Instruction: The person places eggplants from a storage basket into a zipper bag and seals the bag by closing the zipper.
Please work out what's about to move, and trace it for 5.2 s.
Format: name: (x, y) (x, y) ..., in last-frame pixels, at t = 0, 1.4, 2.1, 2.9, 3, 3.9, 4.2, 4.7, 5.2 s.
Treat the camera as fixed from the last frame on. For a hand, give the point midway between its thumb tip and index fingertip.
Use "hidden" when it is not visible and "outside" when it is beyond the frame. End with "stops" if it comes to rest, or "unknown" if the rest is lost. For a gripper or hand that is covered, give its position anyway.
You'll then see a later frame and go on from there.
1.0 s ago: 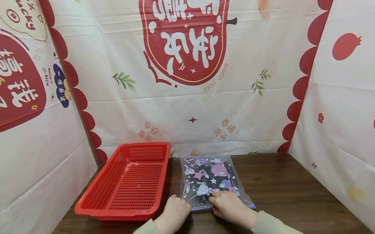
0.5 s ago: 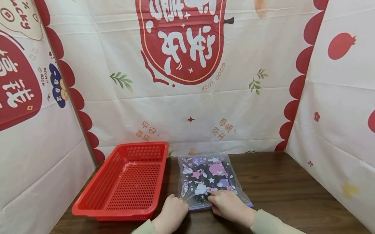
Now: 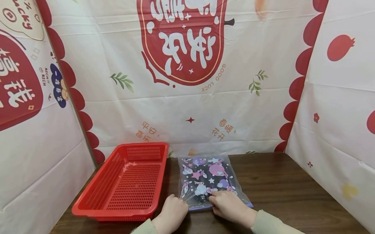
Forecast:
right hand: (221, 207) (224, 207) (226, 207) (226, 206) (227, 207) (228, 206) (229, 207) stops

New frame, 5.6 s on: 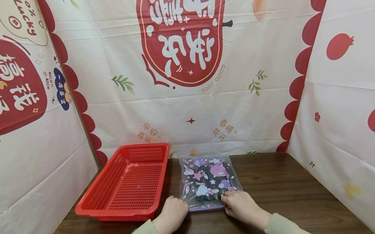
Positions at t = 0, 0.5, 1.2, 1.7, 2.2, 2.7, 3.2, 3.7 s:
right hand: (233, 206) (235, 207) (237, 207) (238, 207) (240, 207) (241, 206) (244, 206) (249, 206)

